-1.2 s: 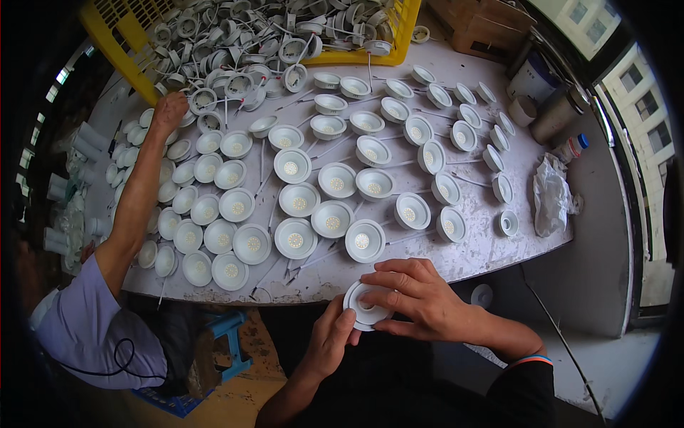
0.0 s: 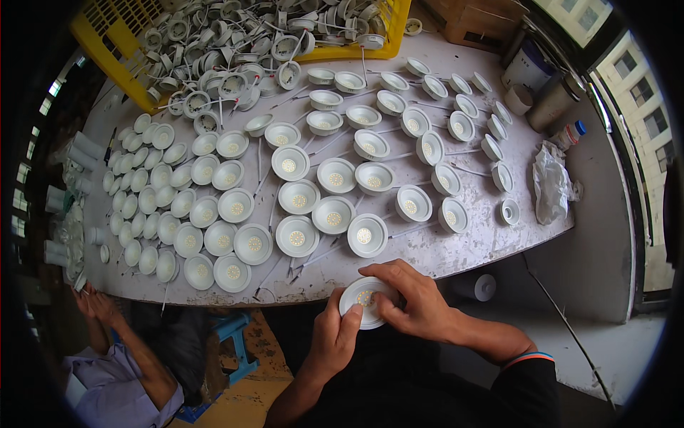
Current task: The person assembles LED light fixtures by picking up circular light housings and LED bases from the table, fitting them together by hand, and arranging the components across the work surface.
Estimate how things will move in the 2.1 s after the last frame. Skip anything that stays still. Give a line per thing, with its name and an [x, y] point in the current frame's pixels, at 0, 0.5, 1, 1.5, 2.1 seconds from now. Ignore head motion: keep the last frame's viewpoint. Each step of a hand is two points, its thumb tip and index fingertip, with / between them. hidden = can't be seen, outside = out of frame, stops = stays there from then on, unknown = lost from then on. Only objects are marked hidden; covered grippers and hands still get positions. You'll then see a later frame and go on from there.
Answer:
round white LED light fixture: [367, 302] [366, 305] [365, 305] [363, 302] [352, 290]
left hand: [356, 306]/[358, 295] [355, 308]/[355, 292] [352, 302]/[353, 293] [356, 298]/[348, 290] [342, 303]/[338, 280]
right hand: [379, 298]/[367, 270] [375, 297]/[366, 274] [375, 296]/[362, 273] [366, 293]/[364, 270] [368, 294]/[356, 264]

